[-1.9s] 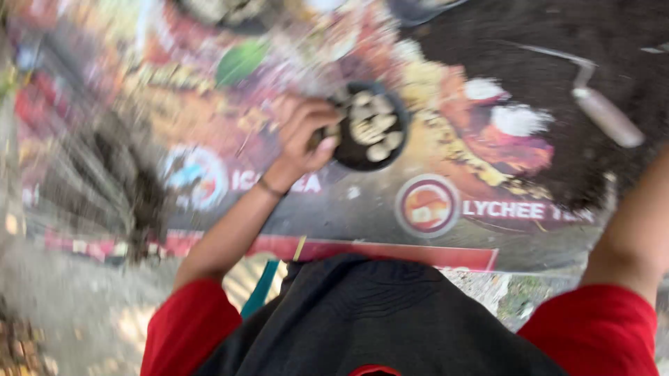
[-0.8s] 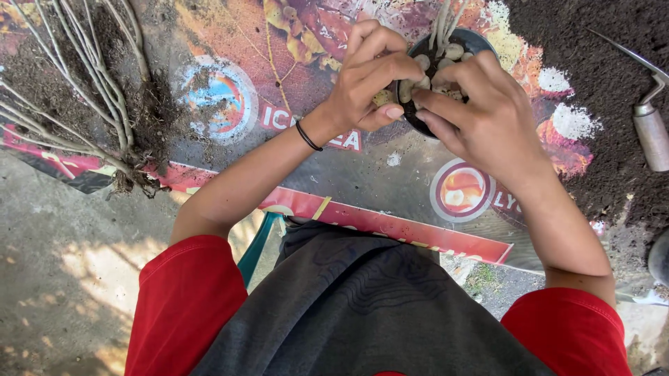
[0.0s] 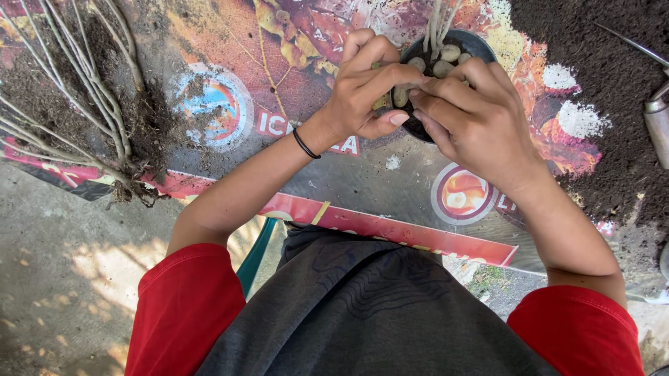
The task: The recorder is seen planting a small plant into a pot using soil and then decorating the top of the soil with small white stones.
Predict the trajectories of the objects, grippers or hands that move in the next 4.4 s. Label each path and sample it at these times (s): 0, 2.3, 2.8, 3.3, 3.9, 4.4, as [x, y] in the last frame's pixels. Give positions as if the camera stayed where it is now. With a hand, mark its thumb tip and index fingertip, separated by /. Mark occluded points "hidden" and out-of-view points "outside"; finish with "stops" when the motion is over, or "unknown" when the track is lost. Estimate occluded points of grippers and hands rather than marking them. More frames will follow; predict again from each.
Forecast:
long speckled tan stone: hidden hidden [498, 90] [457, 74] stops
left hand: [407, 117]/[417, 74] [408, 109]/[411, 74] [421, 88]/[427, 52] [425, 95]/[428, 57] [431, 116]/[433, 74] [432, 119]/[434, 75]

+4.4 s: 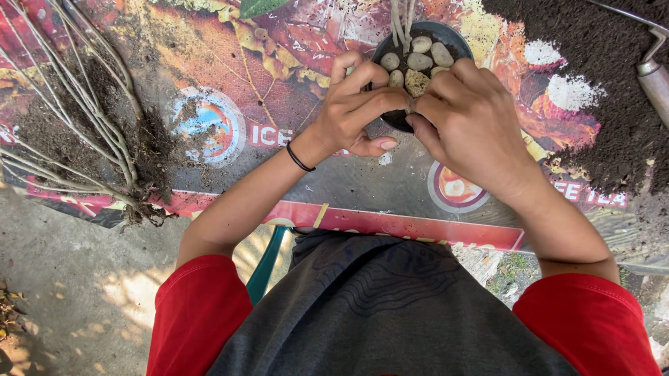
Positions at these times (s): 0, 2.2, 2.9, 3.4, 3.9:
long speckled tan stone: [412, 106] [423, 144] stops
left hand: [399, 143]/[398, 101] [398, 156]/[389, 128] [400, 158]/[390, 130] [396, 153]/[386, 125] [403, 138]/[400, 107]

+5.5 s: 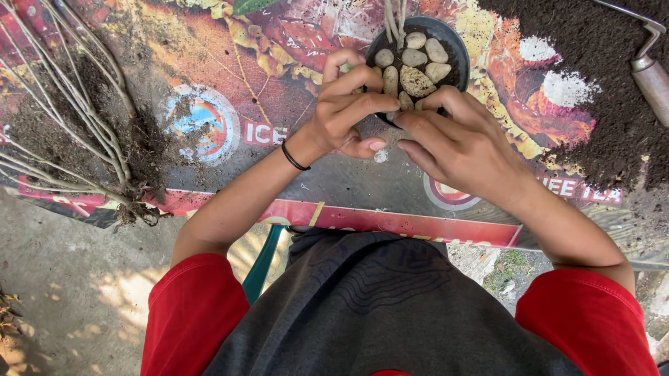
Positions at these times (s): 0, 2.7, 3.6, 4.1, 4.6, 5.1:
left hand: [386, 146]/[392, 103] [395, 126]/[392, 78] [371, 130]/[381, 56] stops
right hand: [401, 148]/[400, 123] outside [389, 116]/[389, 95] [392, 109]/[392, 92] [392, 112]/[387, 95] [392, 107]/[382, 96]

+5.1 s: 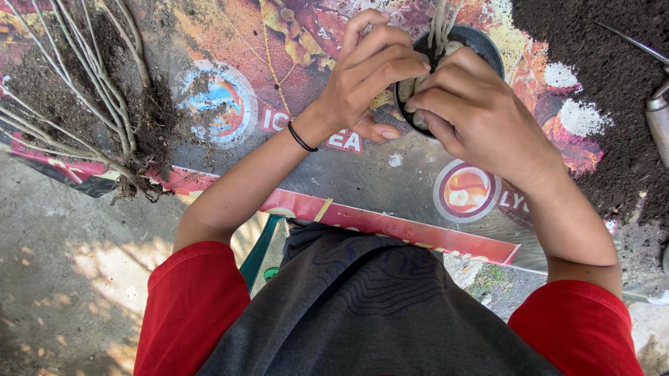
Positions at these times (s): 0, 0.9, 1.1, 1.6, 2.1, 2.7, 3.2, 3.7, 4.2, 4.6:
small black pot with plant and stones: [450, 81] [450, 81] [450, 81] [450, 81] [450, 81] [450, 81] [450, 81] [450, 81] [453, 98] [458, 95]
left hand: [399, 139]/[418, 66] [407, 85]/[434, 29] [393, 93]/[436, 29] [412, 105]/[431, 44] [422, 141]/[420, 103] [426, 141]/[417, 106] [431, 140]/[415, 108] [425, 137]/[416, 103] [452, 167]/[455, 21] [474, 160]/[424, 33]
right hand: [421, 119]/[415, 106] [421, 121]/[415, 107] [414, 124]/[416, 114] [483, 103]/[479, 77] [460, 135]/[466, 102] [446, 146]/[469, 104] [443, 146]/[466, 106] outside outside outside

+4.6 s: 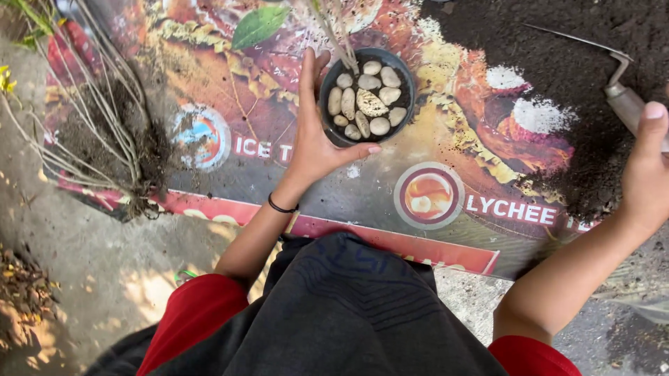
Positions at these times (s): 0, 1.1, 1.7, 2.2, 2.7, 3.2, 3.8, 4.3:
small black pot with plant and stones: [366, 98] [326, 93] [286, 95] [128, 135] [91, 137] [66, 112] [47, 95] hidden
left hand: [382, 150]/[303, 55] [356, 139]/[277, 55] [314, 135]/[244, 56] [188, 152]/[91, 122] [161, 129]/[58, 135] [147, 89]/[37, 87] [144, 72]/[62, 68] unknown

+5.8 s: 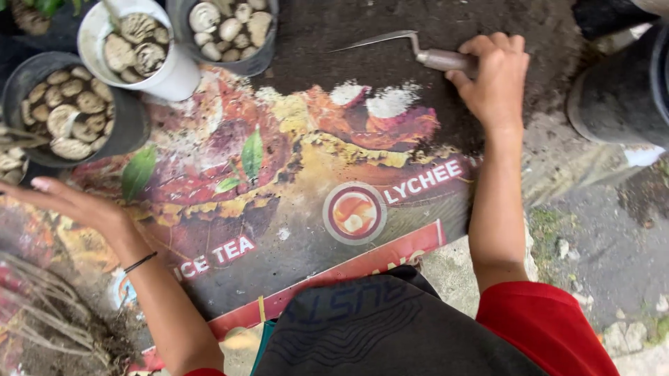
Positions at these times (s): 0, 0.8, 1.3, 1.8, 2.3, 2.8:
metal trowel with wooden handle: [420, 55] [416, 51] [414, 34] [413, 48] [393, 59] [348, 143]
empty black plastic pot: hidden outside outside outside [232, 161] [237, 170]
left hand: [40, 184]/[3, 188] [558, 152]/[607, 116] outside outside [213, 194]/[231, 191] [278, 219]/[188, 173]
right hand: [457, 77]/[468, 53] [437, 86]/[433, 85] [427, 92]/[453, 53] [426, 73]/[450, 85] [405, 82]/[423, 68] [381, 153]/[364, 135]

